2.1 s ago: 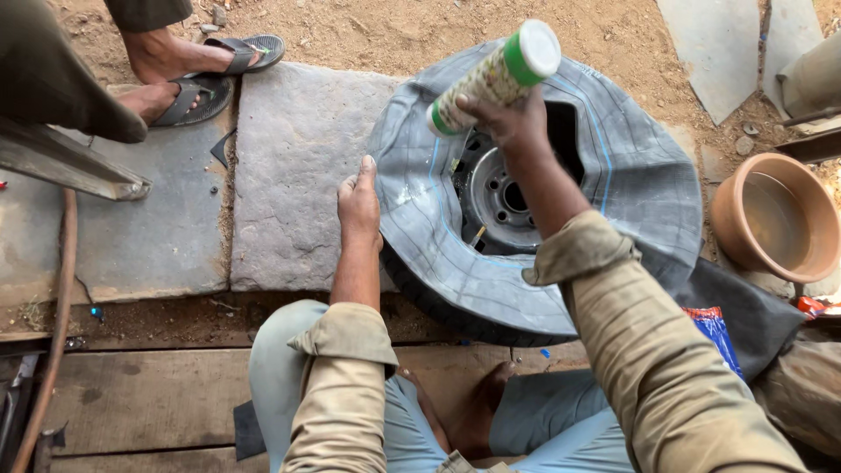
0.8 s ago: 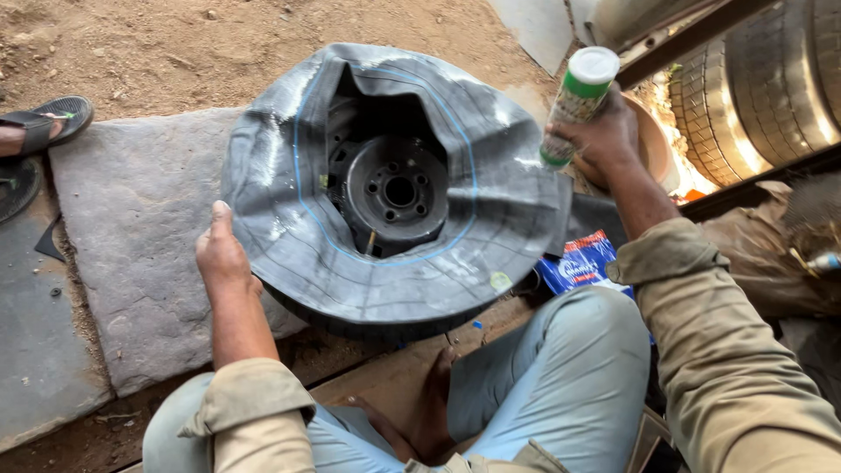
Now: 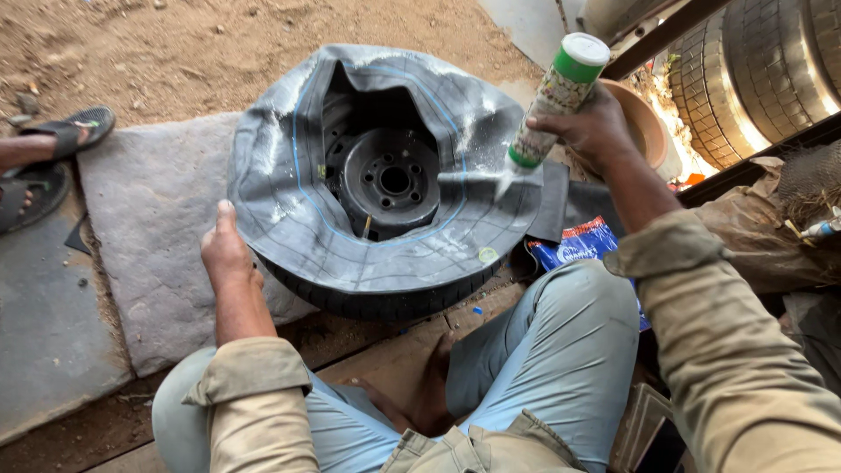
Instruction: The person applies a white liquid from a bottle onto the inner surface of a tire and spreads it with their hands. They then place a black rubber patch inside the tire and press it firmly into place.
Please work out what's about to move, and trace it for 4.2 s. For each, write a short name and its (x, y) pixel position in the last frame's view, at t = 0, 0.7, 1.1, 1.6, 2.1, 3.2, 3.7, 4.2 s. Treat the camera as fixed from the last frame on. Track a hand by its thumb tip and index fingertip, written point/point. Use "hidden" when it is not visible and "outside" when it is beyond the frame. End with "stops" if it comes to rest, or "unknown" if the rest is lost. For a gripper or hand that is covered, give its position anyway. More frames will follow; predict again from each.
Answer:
green and white powder bottle: (556, 102) (369, 159) (341, 115) (371, 94) (115, 203) (698, 237) outside hidden
grey rubber inner tube: (388, 171) (399, 168) (404, 166) (410, 175) stops
left hand: (222, 202)/(236, 214) (221, 203)/(239, 218) (216, 193)/(233, 211) (210, 180)/(197, 187) (128, 203)/(52, 203) (666, 282)/(689, 217) unknown
right hand: (535, 121)/(553, 91) (359, 186)/(366, 154) (327, 139)/(338, 116) (378, 76)/(365, 91) (319, 201)/(320, 210) (693, 243)/(657, 231) outside (676, 237)/(664, 223)

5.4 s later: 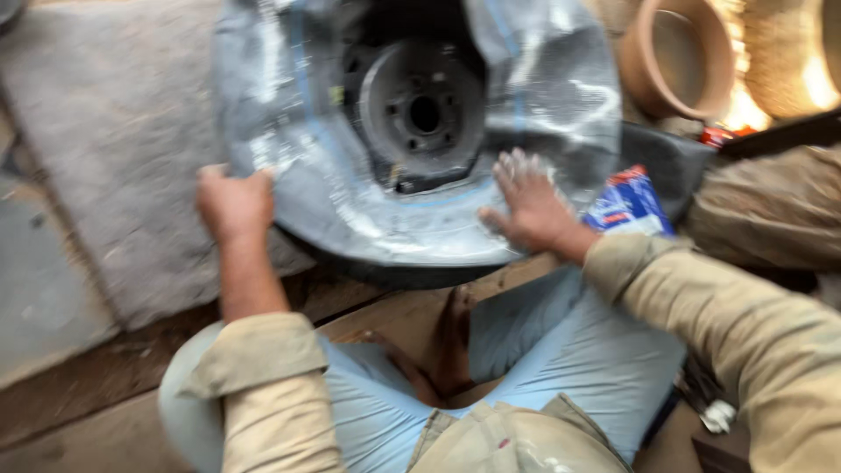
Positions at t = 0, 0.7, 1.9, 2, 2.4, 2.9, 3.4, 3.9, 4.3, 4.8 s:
grey rubber inner tube: (414, 112) (444, 103) (449, 121) (440, 124) (429, 142) (435, 146) (416, 157) (404, 143) (398, 150) (391, 123)
left hand: (270, 171)/(222, 168) (281, 187)/(242, 190) (256, 150)/(212, 131) (286, 124)/(243, 112) (326, 41)/outside (333, 85)/(322, 54) (328, 88)/(315, 49) (289, 27)/outside (288, 45)/(261, 6) (323, 56)/(262, 3)
right hand: (479, 213)/(488, 166) (281, 166)/(264, 128) outside outside (490, 1)/outside outside outside (527, 57)/(559, 1) (427, 12)/outside (544, 159)/(536, 122)

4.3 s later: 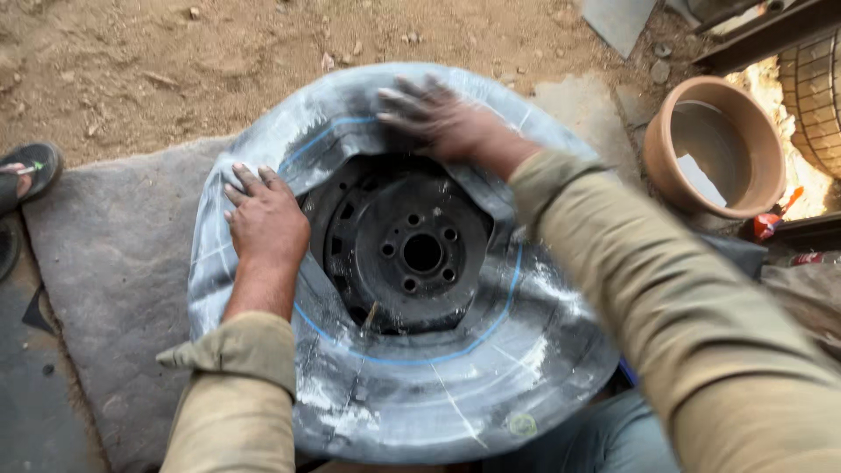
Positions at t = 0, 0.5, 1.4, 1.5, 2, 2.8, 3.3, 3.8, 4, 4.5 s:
grey rubber inner tube: (405, 263) (400, 256) (401, 249) (406, 252) (406, 277) (407, 262) (396, 267) (399, 258) (406, 255) (408, 245)
left hand: (281, 199)/(256, 166) (311, 215)/(252, 172) (303, 359)/(202, 324) (304, 361)/(199, 326) (264, 333)/(225, 329) (203, 299)/(217, 313) (243, 316)/(211, 325) (239, 320)/(195, 325) (241, 327)/(214, 326) (223, 309)/(186, 298)
right hand: (420, 151)/(398, 105) (552, 301)/(541, 257) (491, 285)/(480, 250) (488, 289)/(495, 259) outside/(391, 415) outside/(288, 414) (351, 466)/(375, 377) (499, 409)/(517, 370) (547, 284)/(558, 272) (592, 219)/(604, 219)

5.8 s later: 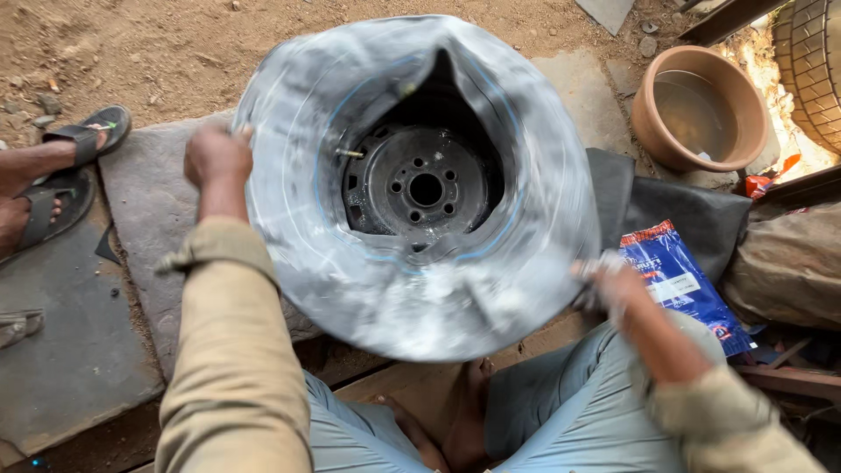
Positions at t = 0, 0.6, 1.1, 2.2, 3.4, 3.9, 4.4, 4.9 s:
grey rubber inner tube: (418, 191) (413, 189) (403, 185) (403, 187) (399, 182) (390, 193) (373, 204) (388, 209)
black tire on steel rim: (424, 189) (424, 189) (424, 189) (424, 189) (424, 187) (410, 197) (395, 210) (401, 207)
left hand: (253, 133)/(237, 142) (246, 203)/(228, 211) (345, 191)/(315, 164) (265, 219)/(238, 218) (442, 228)/(421, 206) (442, 221)/(410, 218) (431, 229)/(399, 232) (291, 202)/(253, 184)
right hand: (574, 263)/(574, 265) (574, 227)/(579, 232) (556, 242)/(562, 256) (579, 195)/(598, 189) (556, 289)/(522, 292) (556, 284)/(521, 280) (560, 259)/(524, 276) (561, 234)/(548, 240)

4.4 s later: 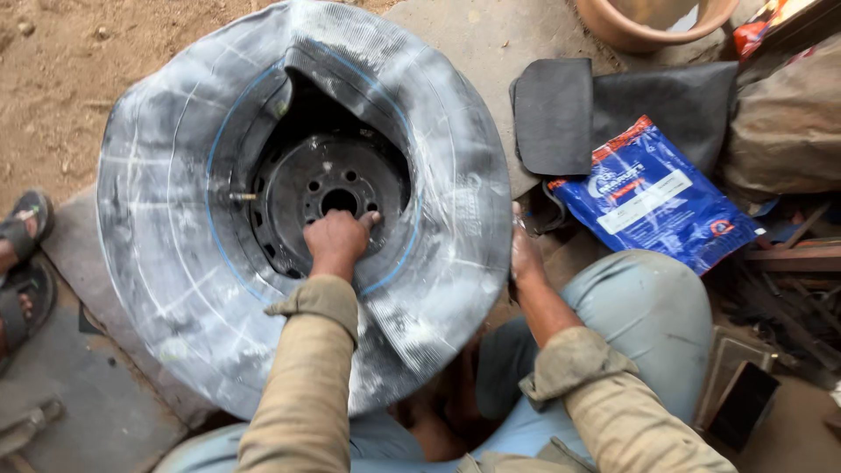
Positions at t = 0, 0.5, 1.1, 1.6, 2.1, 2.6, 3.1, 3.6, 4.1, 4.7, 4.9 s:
grey rubber inner tube: (305, 210) (308, 236) (287, 228) (269, 156) (278, 135) (311, 137) (293, 142) (317, 166) (325, 135) (310, 179) (308, 175)
left hand: (376, 214)/(348, 225) (202, 248)/(157, 242) (210, 290)/(105, 239) (212, 292)/(161, 225) (189, 251)/(169, 226) (185, 265)/(178, 234) (172, 131)/(149, 126) (160, 113)/(138, 96) (198, 143)/(176, 122) (190, 158)/(177, 157) (190, 153)/(176, 150)
right hand: (517, 207)/(489, 232) (512, 179)/(506, 185) (464, 192)/(479, 124) (459, 229)/(473, 141) (478, 209)/(477, 153) (476, 208)/(486, 159) (362, 277)/(407, 242) (411, 403)/(422, 418) (414, 349)/(444, 324) (247, 221)/(313, 209) (252, 212)/(308, 208)

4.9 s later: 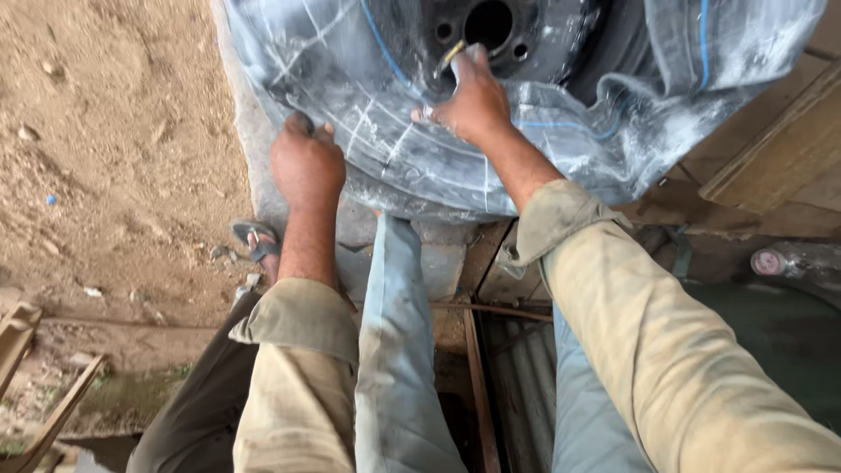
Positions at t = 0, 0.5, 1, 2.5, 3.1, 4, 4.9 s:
grey rubber inner tube: (526, 79) (589, 74) (556, 60) (602, 42) (602, 42) (544, 48) (601, 21)
black tire on steel rim: (488, 29) (488, 29) (488, 29) (488, 29) (451, 82) (481, 54) (463, 56)
left hand: (329, 129)/(318, 137) (373, 57)/(365, 65) (408, 194)/(418, 155) (412, 149)/(395, 142) (448, 198)/(437, 204) (454, 199)/(452, 203) (471, 206)/(445, 210)
right hand: (418, 122)/(450, 63) (491, 47)/(519, 23) (474, 36)/outside (443, 230)/(468, 223) (468, 220)/(476, 202) (440, 165)/(440, 170) outside/(505, 12)

